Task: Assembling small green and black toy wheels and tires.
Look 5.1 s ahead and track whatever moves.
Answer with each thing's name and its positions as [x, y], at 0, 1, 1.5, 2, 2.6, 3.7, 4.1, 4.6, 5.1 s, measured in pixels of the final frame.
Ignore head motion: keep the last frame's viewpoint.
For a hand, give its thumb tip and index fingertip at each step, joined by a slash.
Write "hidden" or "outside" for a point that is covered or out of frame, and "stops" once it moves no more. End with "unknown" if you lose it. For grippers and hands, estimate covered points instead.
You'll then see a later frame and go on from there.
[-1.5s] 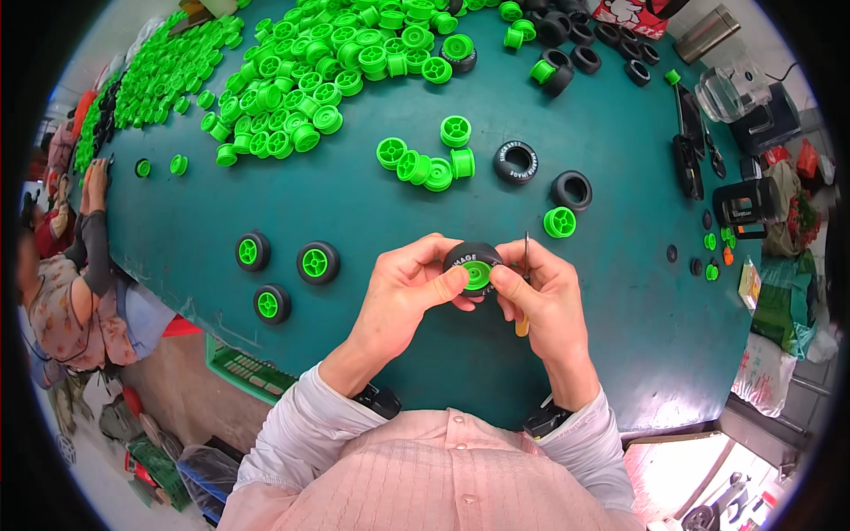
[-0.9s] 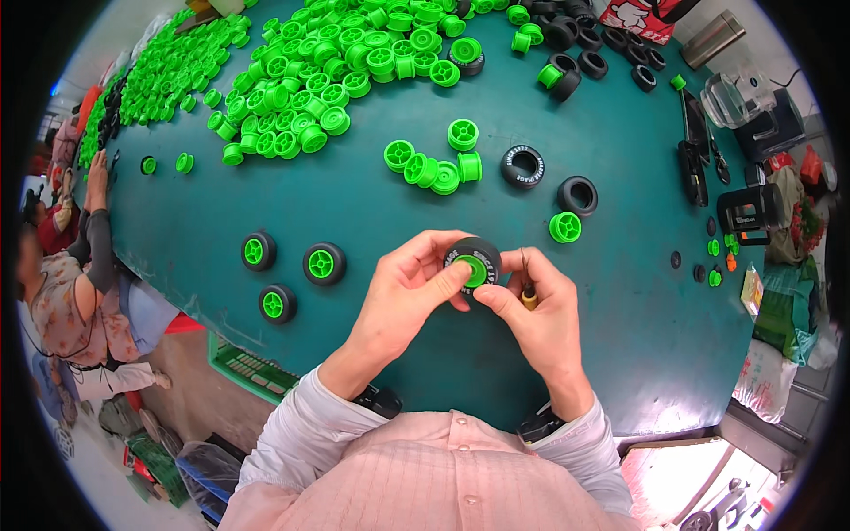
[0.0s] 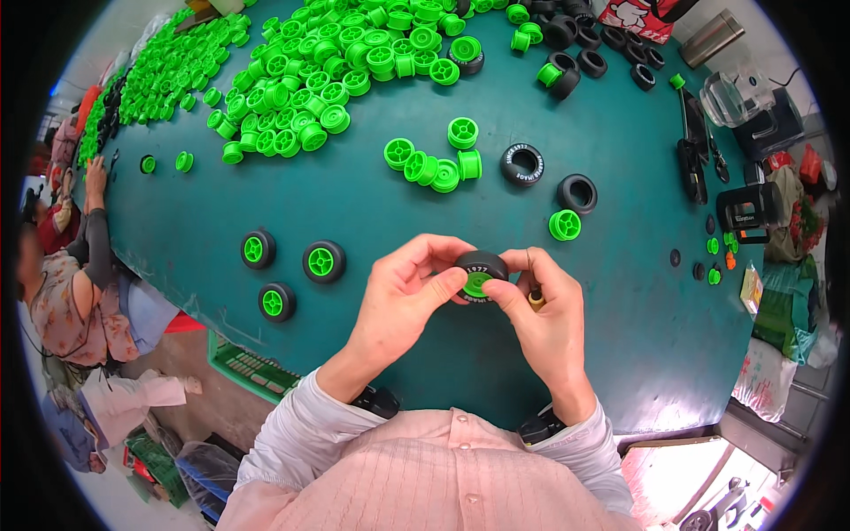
black toy wheel with green hub: [479, 276] [477, 288] [474, 277] [477, 286] [469, 285] [451, 267] [456, 272] [456, 269] [461, 266]
yellow-handled awl: [534, 291] [528, 300] [522, 304] [522, 306] [522, 309] [480, 278] [478, 282] hidden hidden
left hand: [465, 273]/[472, 250] [466, 279]/[473, 265] [468, 274]/[473, 256] [467, 277]/[475, 266] [455, 272]/[467, 259] [467, 275]/[464, 233] [464, 285]/[474, 246] [466, 281]/[469, 236] [467, 281]/[474, 230]
right hand: [486, 287]/[500, 270] [487, 290]/[488, 278] [484, 293]/[496, 269] [485, 289]/[494, 270] [473, 303]/[487, 282] [477, 286]/[494, 298] [481, 288]/[491, 302] [486, 279]/[491, 251] [487, 279]/[490, 253]

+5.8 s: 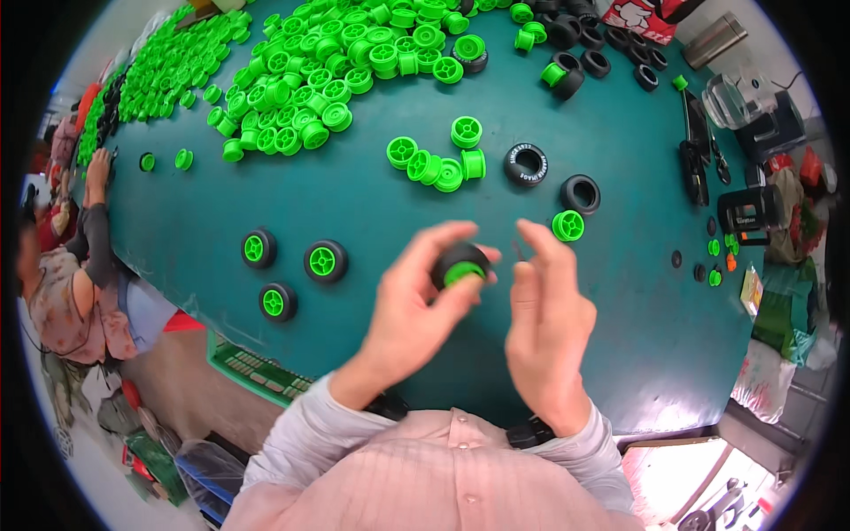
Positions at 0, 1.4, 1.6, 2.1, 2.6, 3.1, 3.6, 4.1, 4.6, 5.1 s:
black toy wheel with green hub: [461, 269] [460, 266] [473, 256] [464, 265] [466, 283] [459, 253] [468, 259] [465, 275] [484, 266] [487, 267]
yellow-handled awl: [518, 255] hidden hidden hidden hidden hidden hidden hidden [539, 287] [533, 284]
left hand: [481, 285]/[483, 240] [470, 280]/[481, 242] [481, 272]/[484, 222] [475, 277]/[488, 237] [500, 304]/[511, 263] [474, 263]/[465, 213] [479, 275]/[481, 229] [482, 296]/[498, 258] [483, 272]/[493, 239] [475, 262]/[481, 244]
right hand: [511, 280]/[506, 240] [489, 280]/[486, 243] [495, 273]/[503, 236] [493, 277]/[492, 244] [473, 282]/[475, 247] [490, 274]/[495, 240] [490, 273]/[499, 239] [493, 296]/[488, 253] [499, 275]/[505, 258] [498, 272]/[505, 259]

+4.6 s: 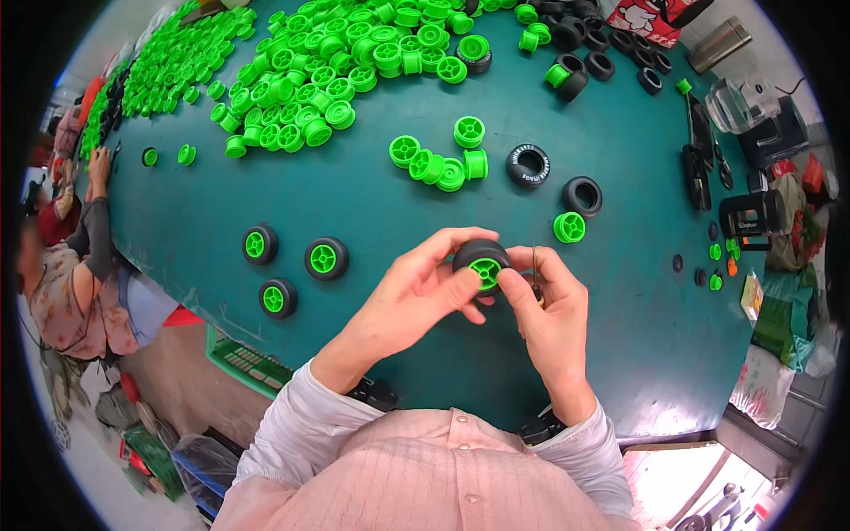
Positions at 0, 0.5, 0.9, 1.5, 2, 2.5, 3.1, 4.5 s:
black toy wheel with green hub: [482, 267] [485, 268] [477, 264] [477, 274] [479, 265] [488, 273] [475, 281] [240, 264]
yellow-handled awl: [537, 288] [531, 285] [535, 287] [525, 294] [530, 289] [536, 304] hidden [579, 304]
black rubber tire: [580, 196] [580, 196] [580, 196] [580, 196] [580, 196] [580, 196] [580, 196] [483, 268]
green plastic wheel rim: [568, 227] [568, 227] [568, 227] [568, 227] [568, 227] [568, 227] [568, 227] [563, 263]
left hand: [481, 273]/[492, 240] [473, 263]/[480, 245] [469, 266]/[476, 242] [465, 258]/[472, 249] [479, 271]/[480, 249] [469, 259]/[475, 256] [458, 271]/[466, 261] [499, 290]/[497, 247]
right hand: [497, 275]/[503, 259] [496, 273]/[503, 260] [487, 282]/[500, 259] [481, 278]/[496, 257] [490, 278]/[498, 247] [489, 281]/[500, 238] [502, 270]/[518, 244] [580, 262]/[554, 246]

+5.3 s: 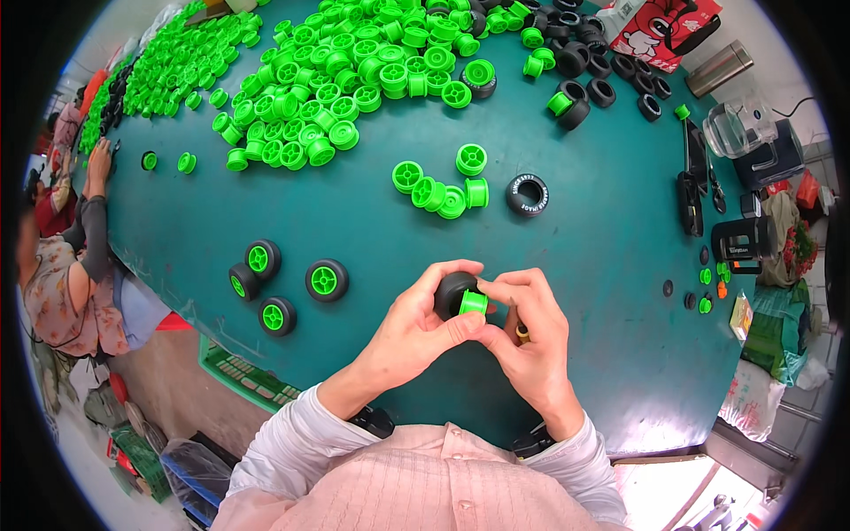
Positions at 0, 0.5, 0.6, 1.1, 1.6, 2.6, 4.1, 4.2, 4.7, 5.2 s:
yellow-handled awl: [522, 329] [513, 325] [514, 323] [532, 324] [541, 317] [526, 314] [522, 316] [519, 316] [522, 313] [532, 303]
black rubber tire: [456, 295] [464, 309] [467, 305] [459, 295] [460, 292] [474, 298] [473, 292] [476, 294] [482, 284] [488, 286]
green plastic wheel rim: [473, 305] [471, 317] [477, 314] [458, 306] [459, 295] [477, 309] [475, 301] [478, 301] [486, 290] [489, 291]
left hand: [481, 313]/[484, 268] [477, 320]/[483, 282] [480, 322]/[485, 278] [469, 302]/[481, 262] [465, 299]/[465, 247] [476, 302]/[474, 282] [471, 289]/[479, 273] [471, 290]/[479, 276] [472, 281]/[478, 265] [478, 287]/[485, 274]
right hand: [469, 327]/[486, 285] [460, 326]/[491, 290] [464, 324]/[491, 286] [480, 322]/[501, 285] [496, 303]/[509, 266] [485, 299]/[495, 280] [484, 300]/[494, 286] [484, 300]/[494, 286] [478, 298]/[495, 289] [495, 293]/[504, 290]

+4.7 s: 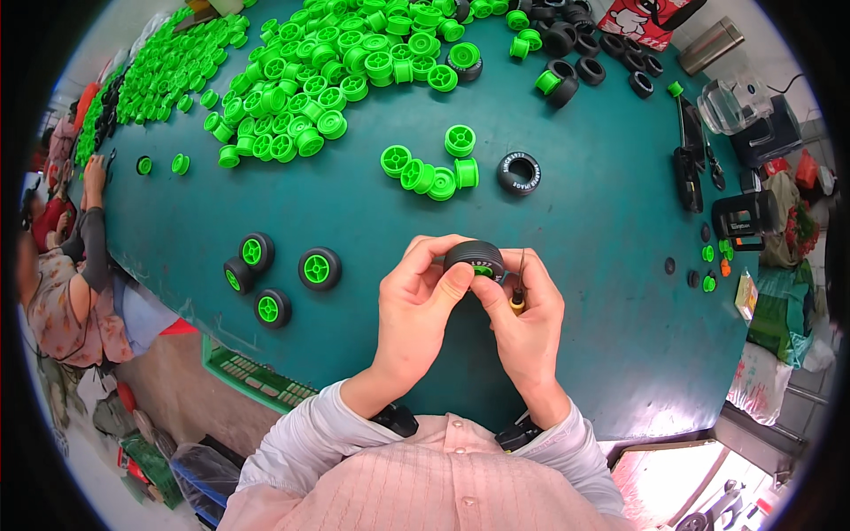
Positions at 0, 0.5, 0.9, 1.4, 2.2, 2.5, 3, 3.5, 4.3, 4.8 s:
yellow-handled awl: [518, 293] [528, 282] [529, 286] [529, 286] [529, 286] [530, 288] [536, 291] [531, 295] [540, 300] [542, 298]
black rubber tire: [474, 264] [481, 267] [479, 273] [476, 268] [479, 276] [476, 270] [482, 282] [479, 290] [488, 288] [492, 295]
green plastic wheel rim: [479, 271] [482, 272] [480, 278] [476, 275] [482, 284] [477, 275] [482, 285] [479, 294] [488, 294] [492, 297]
left hand: [464, 261]/[470, 246] [470, 267]/[478, 255] [477, 270]/[482, 255] [461, 261]/[474, 249] [478, 279]/[479, 258] [472, 265]/[476, 248] [475, 281]/[483, 264] [465, 269]/[479, 266] [473, 277]/[483, 262] [471, 284]/[483, 279]
right hand: [472, 280]/[489, 270] [489, 274]/[499, 271] [486, 279]/[497, 264] [487, 283]/[500, 275] [489, 269]/[498, 273] [487, 279]/[497, 275] [498, 279]/[503, 270] [488, 292]/[499, 278] [493, 296]/[507, 265] [503, 287]/[498, 267]

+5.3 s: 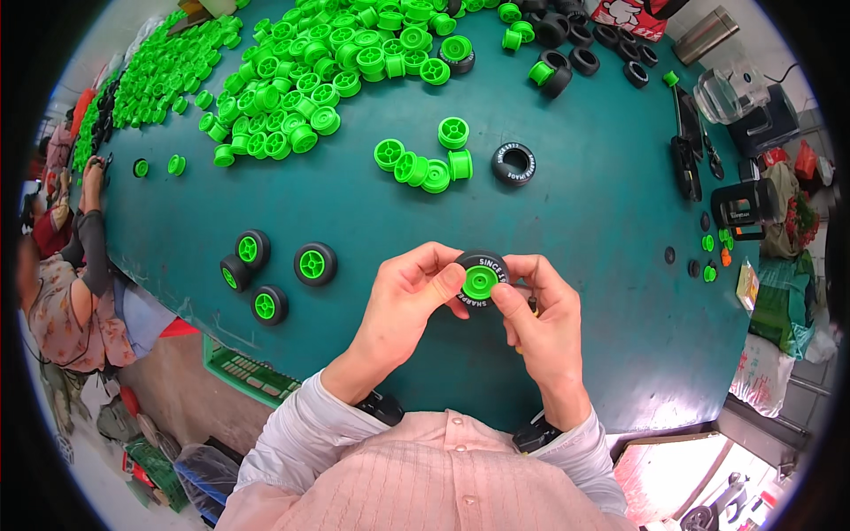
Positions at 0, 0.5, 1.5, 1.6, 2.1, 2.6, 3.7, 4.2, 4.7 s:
yellow-handled awl: [533, 303] [544, 295] [482, 269] [483, 269] [481, 266] hidden hidden hidden hidden
black rubber tire: [479, 279] [467, 262] [452, 255] [453, 254] [453, 253] [461, 256] [458, 257] [463, 257] [458, 237]
green plastic wheel rim: [479, 281] [466, 264] [455, 263] [454, 262] [457, 263] [462, 266] [461, 265] [466, 262] [464, 242]
left hand: [460, 266]/[473, 262] [462, 272]/[464, 227] [466, 263]/[465, 222] [466, 263]/[466, 222] [469, 266]/[467, 220] [463, 267]/[477, 225] [468, 268]/[474, 223] [467, 266]/[476, 228] [466, 252]/[472, 211]
right hand: [492, 285]/[495, 270] [489, 289]/[505, 252] [482, 278]/[488, 282] [483, 280]/[488, 285] [484, 276]/[484, 286] [484, 269]/[489, 276] [490, 271]/[492, 234] [486, 271]/[491, 231] [492, 243]/[486, 207]

